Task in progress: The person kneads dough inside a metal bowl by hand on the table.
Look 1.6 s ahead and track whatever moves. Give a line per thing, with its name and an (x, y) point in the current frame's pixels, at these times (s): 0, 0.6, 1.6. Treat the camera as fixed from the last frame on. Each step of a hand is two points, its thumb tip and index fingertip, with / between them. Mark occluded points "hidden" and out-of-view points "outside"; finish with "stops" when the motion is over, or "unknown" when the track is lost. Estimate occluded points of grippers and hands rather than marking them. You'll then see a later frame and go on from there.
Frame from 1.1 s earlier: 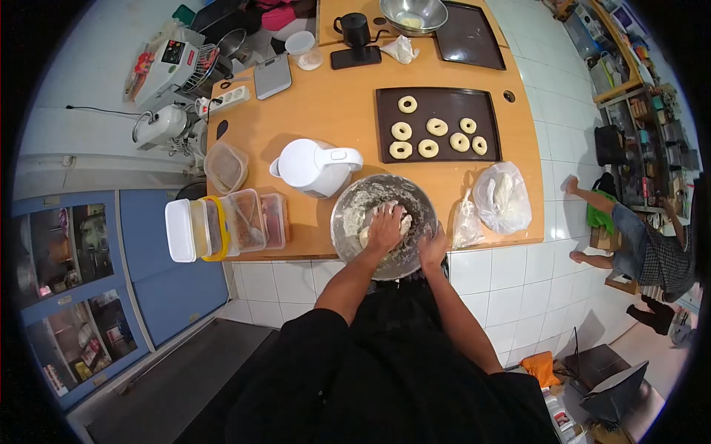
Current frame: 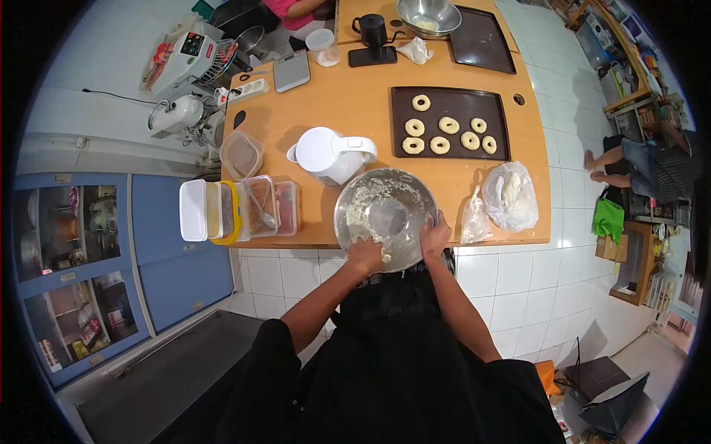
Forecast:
lump of dough: (371, 249) (375, 242) (384, 220)
left hand: (380, 264)/(380, 247) (383, 251)/(384, 234) (400, 216)/(391, 199)

